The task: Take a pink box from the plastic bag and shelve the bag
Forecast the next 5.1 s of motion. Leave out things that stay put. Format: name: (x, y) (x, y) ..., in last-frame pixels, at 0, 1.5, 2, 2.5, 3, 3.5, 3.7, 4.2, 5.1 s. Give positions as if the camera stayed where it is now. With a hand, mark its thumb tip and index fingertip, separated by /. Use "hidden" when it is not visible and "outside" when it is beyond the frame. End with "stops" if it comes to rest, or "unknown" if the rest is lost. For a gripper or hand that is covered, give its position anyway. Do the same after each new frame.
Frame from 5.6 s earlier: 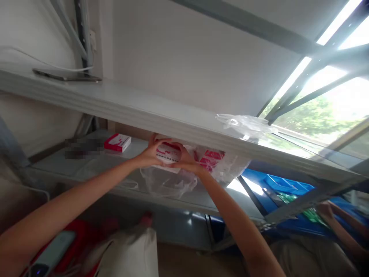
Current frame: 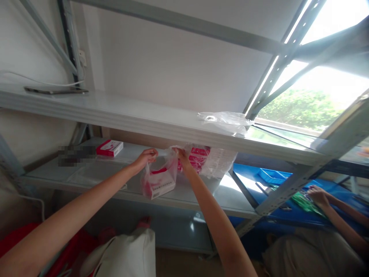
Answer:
clear plastic bag: (160, 175) (162, 177) (161, 178) (159, 181) (160, 181) (158, 179) (159, 181) (159, 181) (155, 186)
left hand: (155, 157)/(156, 156) (162, 172)/(166, 172) (161, 175)/(167, 174) (162, 172)/(164, 173) (162, 172)/(165, 169) (153, 166)/(156, 168) (154, 168)/(156, 171) (146, 166)/(149, 158) (149, 204)/(149, 191)

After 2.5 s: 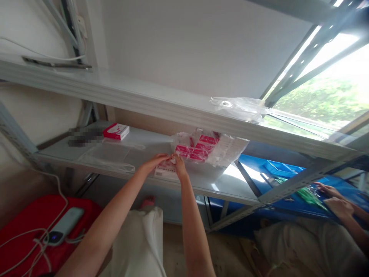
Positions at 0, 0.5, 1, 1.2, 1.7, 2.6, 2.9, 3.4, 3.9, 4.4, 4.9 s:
pink and white box: (167, 168) (168, 168) (167, 166) (167, 167) (167, 168) (164, 172) (163, 171) (171, 156) (188, 146) stops
clear plastic bag: (167, 166) (168, 166) (166, 164) (167, 166) (167, 166) (162, 170) (163, 169) (171, 155) (187, 144) stops
left hand: (170, 158)/(172, 159) (169, 157)/(172, 155) (160, 152)/(163, 154) (161, 153)/(162, 156) (154, 151)/(157, 143) (157, 186)/(156, 175) (154, 181)/(153, 177) (160, 168)/(160, 164) (183, 148)/(180, 139) (184, 154)/(180, 143) (181, 151)/(180, 141)

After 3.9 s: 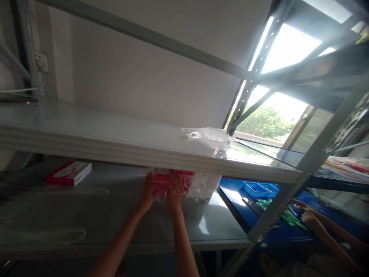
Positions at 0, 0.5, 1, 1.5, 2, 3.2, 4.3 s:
left hand: (157, 185)/(154, 174) (159, 193)/(153, 180) (156, 190)/(153, 177) (153, 190)/(154, 177) (154, 190)/(155, 177) (152, 197)/(150, 180) (152, 197)/(152, 180)
right hand: (169, 181)/(168, 174) (167, 190)/(172, 179) (166, 190)/(171, 179) (167, 190)/(175, 179) (168, 193)/(173, 179) (168, 194)/(174, 182) (174, 173)/(184, 167)

